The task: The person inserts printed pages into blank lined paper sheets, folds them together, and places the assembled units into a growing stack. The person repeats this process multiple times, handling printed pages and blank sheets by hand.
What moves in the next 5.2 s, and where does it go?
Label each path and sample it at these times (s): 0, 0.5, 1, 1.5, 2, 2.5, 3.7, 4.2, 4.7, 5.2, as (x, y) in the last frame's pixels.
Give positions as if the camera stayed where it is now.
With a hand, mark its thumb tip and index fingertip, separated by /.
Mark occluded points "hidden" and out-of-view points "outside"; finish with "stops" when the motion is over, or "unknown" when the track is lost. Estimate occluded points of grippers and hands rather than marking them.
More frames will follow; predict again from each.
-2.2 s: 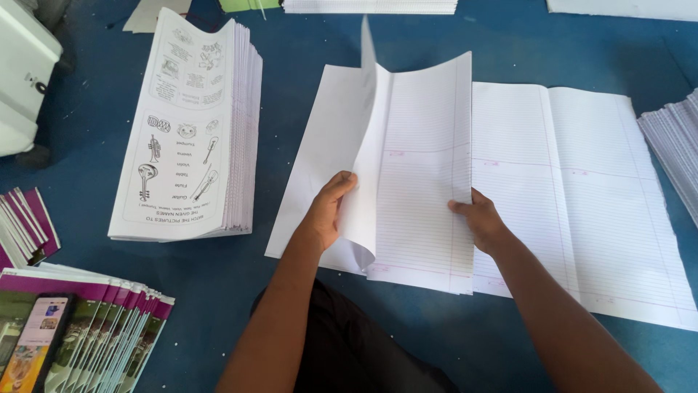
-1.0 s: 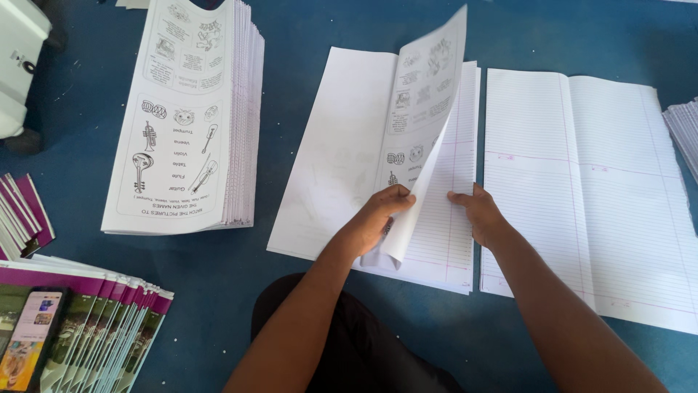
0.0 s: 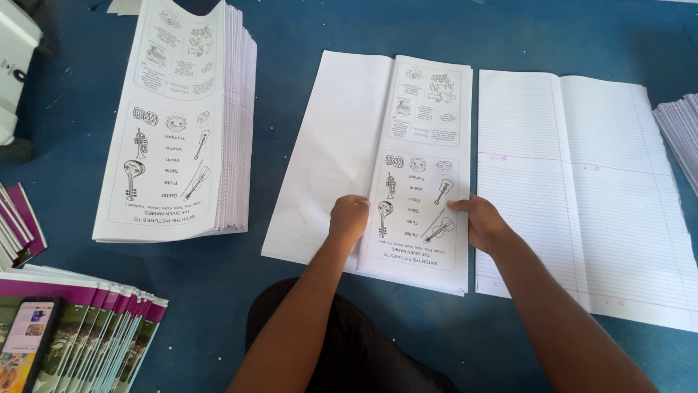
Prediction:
printed picture sheet: (421, 164) (423, 160) (425, 166) (430, 158) (451, 105) (472, 80) (472, 79) (475, 82) (460, 81) (432, 130)
left hand: (369, 201)/(367, 199) (383, 195)/(390, 199) (388, 205)/(390, 209) (380, 191)/(392, 198) (398, 103)/(404, 107) (417, 88)/(425, 74) (402, 153)/(408, 139) (403, 178)/(408, 169) (395, 179)/(403, 170) (394, 196)/(399, 193)
right hand: (449, 200)/(444, 194) (448, 186)/(453, 192) (451, 200)/(446, 205) (458, 200)/(454, 182) (484, 183)/(477, 163) (505, 126)/(507, 107) (496, 134)/(499, 110) (483, 159)/(483, 144) (483, 156)/(480, 142) (461, 177)/(460, 175)

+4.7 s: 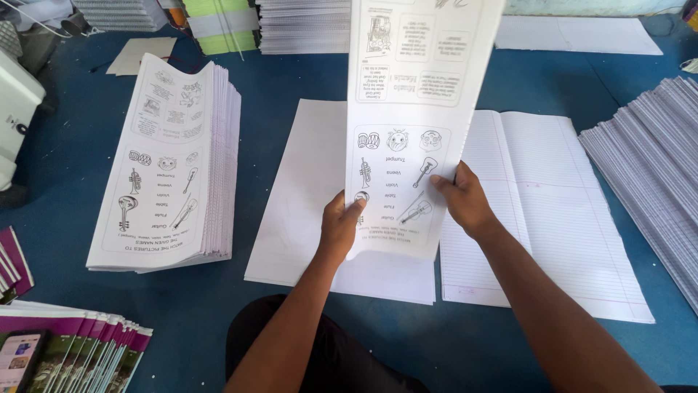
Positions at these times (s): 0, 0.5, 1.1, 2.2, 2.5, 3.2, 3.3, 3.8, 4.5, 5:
printed picture sheet: (409, 118) (394, 159) (392, 187) (363, 168) (310, 132) (176, 126) (162, 127) (167, 157) stops
left hand: (363, 201)/(370, 194) (365, 218)/(370, 216) (367, 227)/(363, 227) (333, 207)/(332, 210) (276, 177)/(277, 180) (140, 175)/(146, 175) (130, 180)/(135, 179) (136, 195)/(122, 196) (136, 210)/(103, 181) (136, 209)/(106, 183)
right hand: (435, 177)/(432, 166) (423, 198)/(423, 197) (418, 226)/(423, 218) (391, 214)/(397, 185) (341, 187)/(349, 156) (214, 200)/(225, 162) (205, 208)/(219, 170) (200, 227)/(213, 197) (208, 226)/(226, 194) (208, 229)/(227, 196)

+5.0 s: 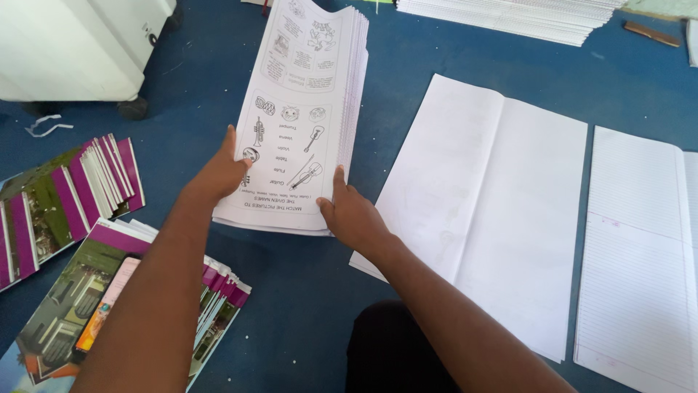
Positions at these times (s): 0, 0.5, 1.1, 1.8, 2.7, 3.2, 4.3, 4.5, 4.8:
lined paper sheet: (678, 257) (678, 257) (678, 257) (678, 257) (678, 257) (680, 270) (675, 268) (666, 265) (662, 264)
left hand: (253, 157)/(229, 121) (251, 158)/(226, 119) (387, 139)/(382, 108) (567, 294)/(553, 278) (562, 313)/(551, 301) (568, 316)/(562, 311) (614, 297)/(576, 313) (592, 306)/(570, 313) (580, 308)/(564, 310)
right hand: (322, 201)/(345, 169) (322, 196)/(343, 167) (453, 216)/(465, 199) (586, 335)/(596, 314) (591, 367)/(591, 347) (603, 352)/(610, 360) (611, 339)/(613, 348) (617, 339)/(612, 341) (672, 328)/(671, 338)

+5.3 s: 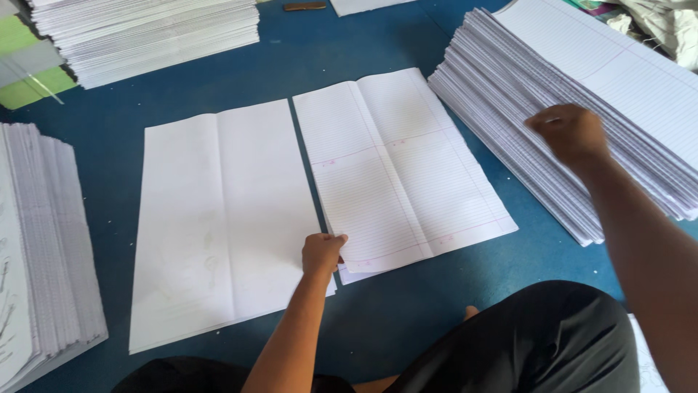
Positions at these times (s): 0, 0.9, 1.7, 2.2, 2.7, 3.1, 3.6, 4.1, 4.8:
folded bundle of lined paper: (616, 68) (608, 65) (613, 64) (620, 73) (624, 78) (609, 87) (582, 84) (465, 116) (444, 157)
right hand: (527, 123)/(530, 124) (612, 107)/(613, 100) (608, 120)/(614, 83) (591, 127)/(608, 110) (597, 124)/(604, 126) (608, 134)/(615, 125) (580, 92)/(580, 78) (482, 106)/(487, 77) (455, 149)/(465, 137)

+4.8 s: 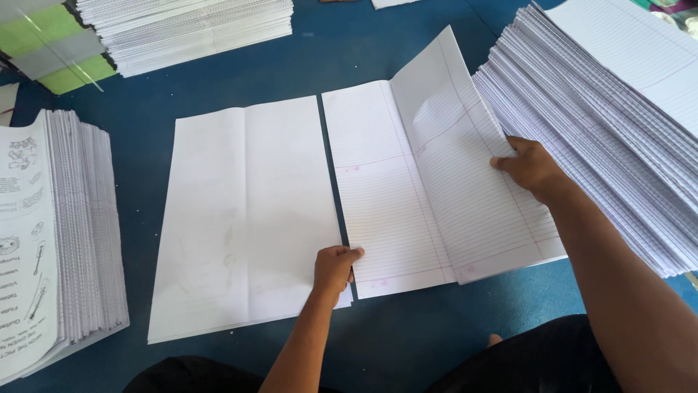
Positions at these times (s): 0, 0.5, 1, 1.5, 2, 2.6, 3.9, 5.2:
lined paper sheet: (414, 178) (416, 179) (417, 178) (417, 176) (431, 159) (465, 164) (428, 179) (404, 173)
left hand: (362, 251)/(359, 262) (362, 251)/(359, 263) (362, 250)/(355, 264) (384, 227)/(388, 234) (458, 203)/(461, 211) (472, 207)/(481, 217) (401, 236)/(403, 234) (342, 230)/(344, 231)
right hand: (493, 160)/(504, 147) (492, 158)/(504, 144) (495, 159)/(505, 145) (495, 164)/(510, 151) (494, 165)/(502, 160) (505, 143)/(515, 139) (446, 185)/(459, 180) (433, 201)/(436, 190)

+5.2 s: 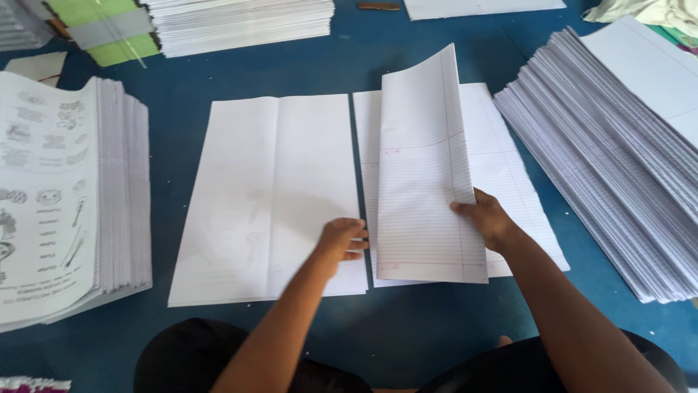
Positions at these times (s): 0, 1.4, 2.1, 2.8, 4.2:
lined paper sheet: (428, 175) (389, 190) (390, 190) (390, 190) (324, 185)
printed picture sheet: (273, 194) (281, 196) (279, 194) (278, 195) (247, 187)
left hand: (362, 222)/(362, 225) (200, 255)/(186, 252) (193, 247)/(185, 250) (219, 242)/(207, 249) (230, 214)/(239, 209)
right hand: (453, 204)/(456, 195) (413, 224)/(422, 220) (414, 224)/(424, 220) (414, 222)/(421, 218) (348, 214)/(349, 207)

